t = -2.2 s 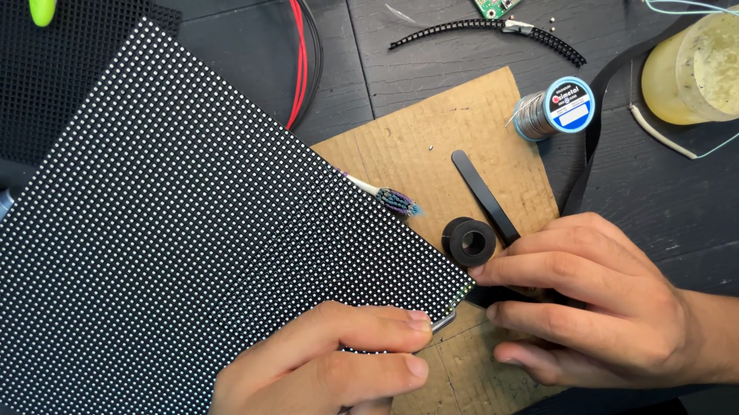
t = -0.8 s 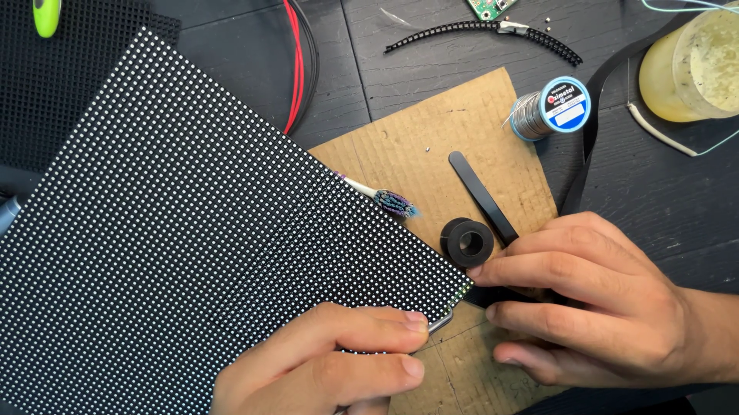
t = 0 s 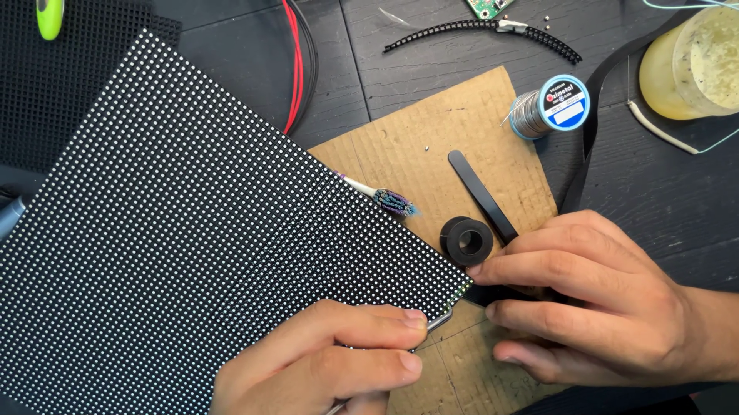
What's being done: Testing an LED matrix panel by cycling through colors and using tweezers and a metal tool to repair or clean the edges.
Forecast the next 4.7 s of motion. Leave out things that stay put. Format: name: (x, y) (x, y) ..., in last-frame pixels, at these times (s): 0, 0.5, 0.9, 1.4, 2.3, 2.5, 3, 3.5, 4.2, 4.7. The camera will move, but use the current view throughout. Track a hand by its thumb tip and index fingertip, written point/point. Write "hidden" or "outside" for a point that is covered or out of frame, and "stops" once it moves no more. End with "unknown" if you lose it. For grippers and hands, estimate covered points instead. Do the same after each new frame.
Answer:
silver metal tweezers: (400, 350) (401, 351) (401, 350) (401, 348) (400, 348) (400, 348) (401, 349) (403, 349) (407, 351) (340, 384)
left hand: (405, 378)/(426, 375) (402, 372)/(429, 378) (402, 369)/(429, 377) (408, 376)/(426, 372) (408, 377)/(419, 354) (408, 378)/(419, 353) (405, 379)/(419, 361) (406, 381)/(421, 366) (413, 380)/(428, 358) (368, 351)/(393, 371)

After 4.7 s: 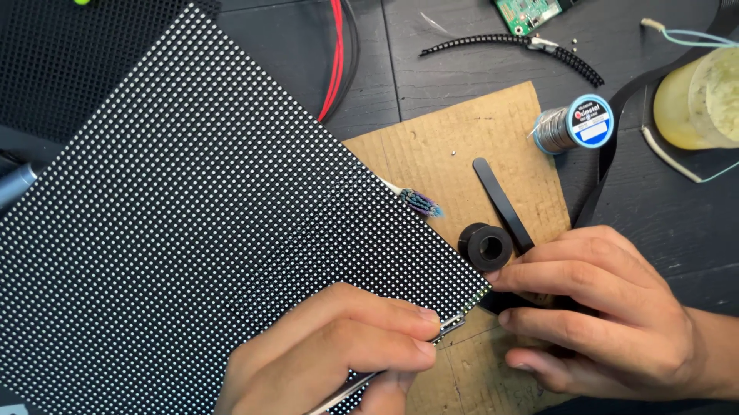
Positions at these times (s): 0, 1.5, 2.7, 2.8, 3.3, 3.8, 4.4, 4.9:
left hand: (403, 343)/(431, 363) (395, 367)/(431, 377) (393, 367)/(433, 371) (393, 363)/(434, 372) (404, 363)/(434, 372) (409, 364)/(439, 370) stops

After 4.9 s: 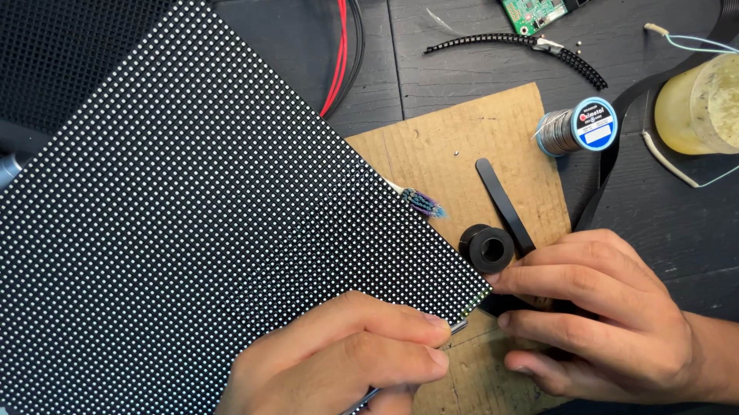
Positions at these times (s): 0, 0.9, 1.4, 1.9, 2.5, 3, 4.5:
left hand: (416, 371)/(452, 381) (416, 369)/(448, 377) (414, 361)/(449, 376) (411, 362)/(451, 377) (412, 366)/(451, 378) (404, 358)/(447, 374) (399, 364)/(448, 380)

